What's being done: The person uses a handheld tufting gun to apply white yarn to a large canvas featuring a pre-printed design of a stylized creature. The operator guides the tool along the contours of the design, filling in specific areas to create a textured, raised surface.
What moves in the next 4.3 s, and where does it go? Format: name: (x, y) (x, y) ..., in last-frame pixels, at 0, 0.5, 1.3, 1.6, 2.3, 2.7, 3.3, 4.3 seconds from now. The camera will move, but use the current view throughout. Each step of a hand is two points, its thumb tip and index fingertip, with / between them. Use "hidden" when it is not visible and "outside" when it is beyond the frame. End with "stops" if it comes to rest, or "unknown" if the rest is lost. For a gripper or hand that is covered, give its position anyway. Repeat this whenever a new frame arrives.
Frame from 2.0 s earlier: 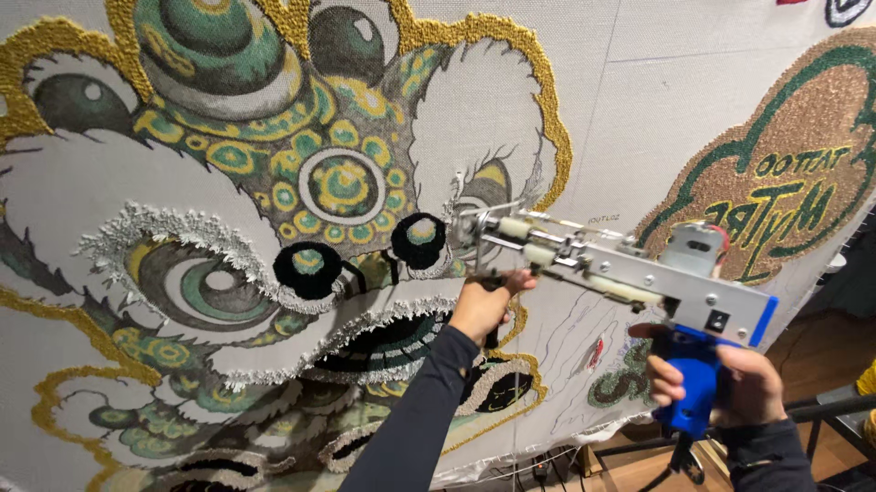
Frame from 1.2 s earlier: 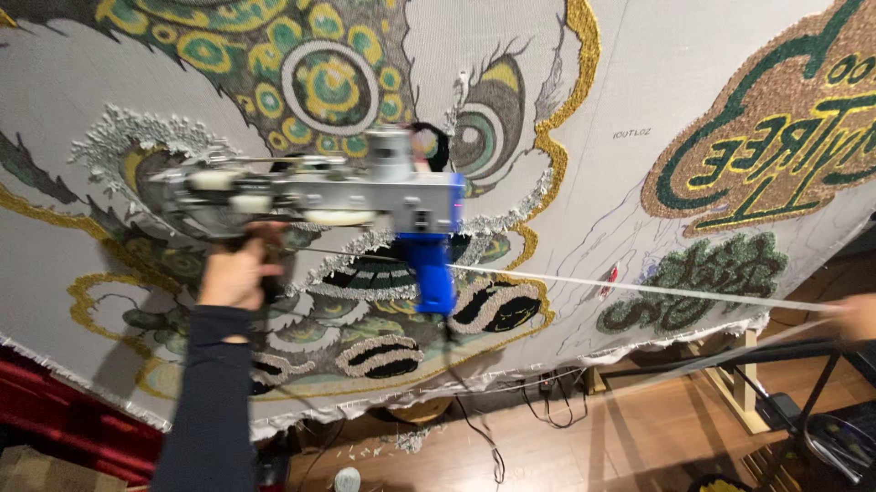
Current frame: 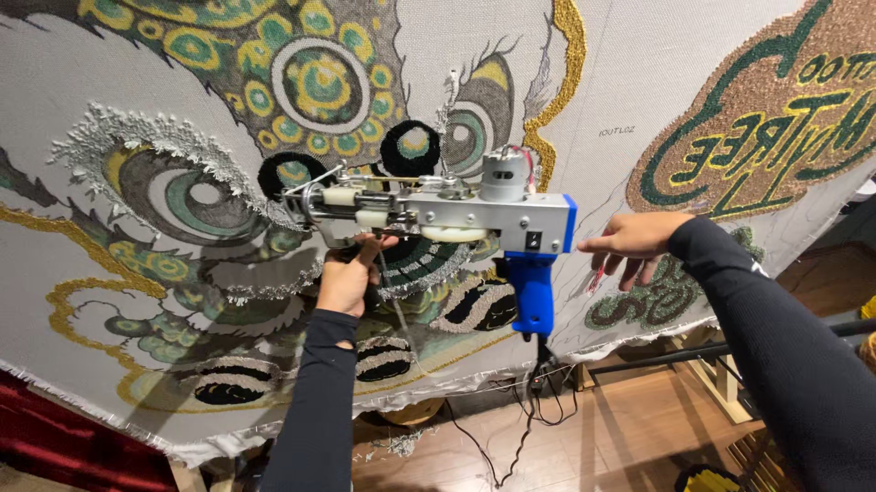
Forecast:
silver tufting gun with blue handle: (465, 216) (534, 216) (633, 211) (616, 212) (607, 213) (606, 226) (607, 228) (605, 217)
white yarn strand: (409, 339) (448, 361) (483, 310) (485, 304) (467, 300) (468, 305) (469, 303) (466, 297)
left hand: (371, 237)/(379, 243) (439, 241)/(446, 238) (488, 222)/(478, 228) (477, 219)/(469, 226) (471, 219)/(463, 229) (474, 229)/(463, 242) (476, 232)/(462, 243) (473, 224)/(459, 235)
right hand: (583, 244)/(597, 261) (593, 246)/(561, 272) (658, 259)/(636, 274) (635, 260)/(617, 274) (621, 261)/(603, 275) (621, 272)/(604, 287) (620, 273)/(610, 283) (621, 265)/(613, 273)

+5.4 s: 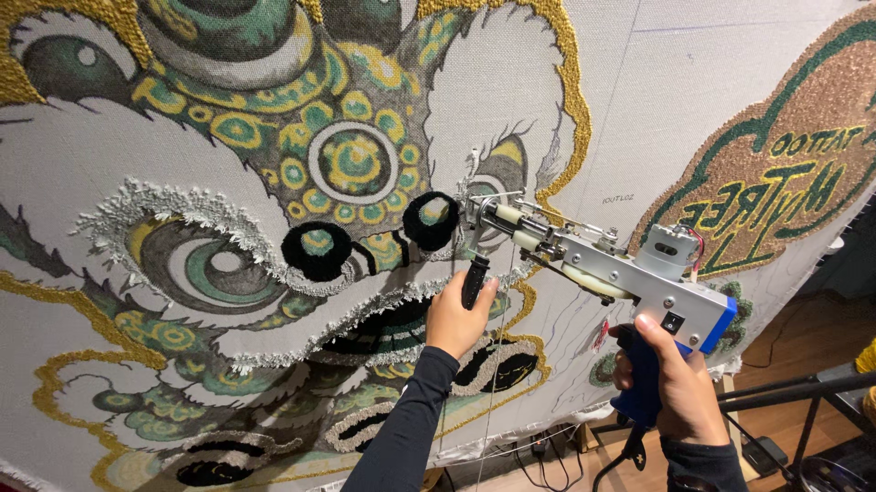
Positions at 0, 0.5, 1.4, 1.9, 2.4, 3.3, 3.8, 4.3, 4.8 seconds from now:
silver tufting gun with blue handle: (624, 276) (620, 272) (556, 255) (547, 252) (537, 250) (592, 258) (645, 271) (625, 267) (617, 260)
white yarn strand: (500, 355) (497, 357) (479, 351) (479, 346) (465, 336) (482, 346) (503, 360) (497, 358) (487, 349)
left hand: (495, 283)/(479, 292) (492, 281)/(479, 289) (444, 236)/(434, 242) (439, 227)/(424, 237) (441, 231)/(434, 237) (496, 249)/(488, 243) (529, 261)/(528, 270) (519, 260)/(517, 262) (515, 260)/(512, 260)
right hand: (643, 320)/(633, 333) (640, 318)/(633, 326) (548, 302)/(546, 306) (535, 295)/(527, 312) (533, 315)/(531, 309) (599, 311)/(591, 323) (671, 336)/(621, 325) (646, 327)/(601, 321) (638, 321)/(597, 320)

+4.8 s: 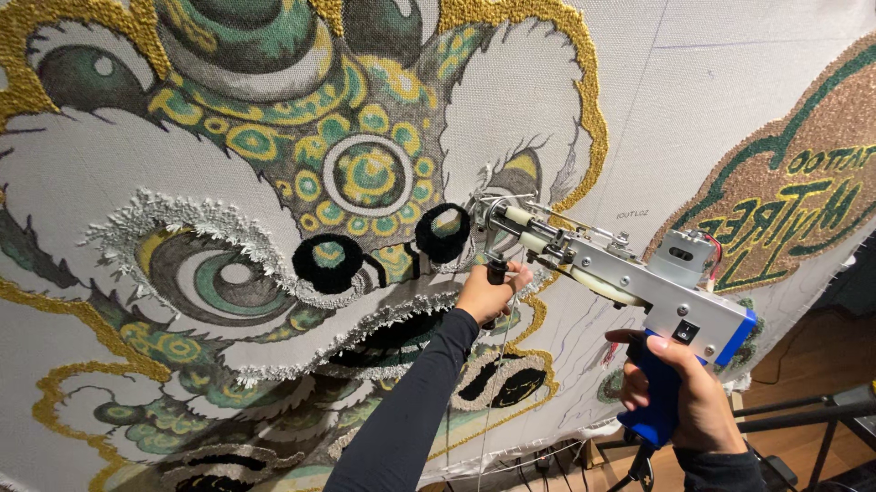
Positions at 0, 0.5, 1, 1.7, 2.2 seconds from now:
silver tufting gun with blue handle: (634, 279) (620, 273) (570, 256) (565, 248) (622, 259)
white yarn strand: (501, 366) (499, 363) (480, 353) (461, 339) (491, 354)
left hand: (529, 276)/(526, 275) (520, 271)/(517, 272) (493, 242)/(490, 252) (486, 224)/(487, 225) (520, 247)/(522, 242)
right hand: (658, 341)/(615, 339) (635, 333)/(611, 350) (571, 319)/(574, 330) (565, 299)/(567, 309) (640, 317)/(618, 312)

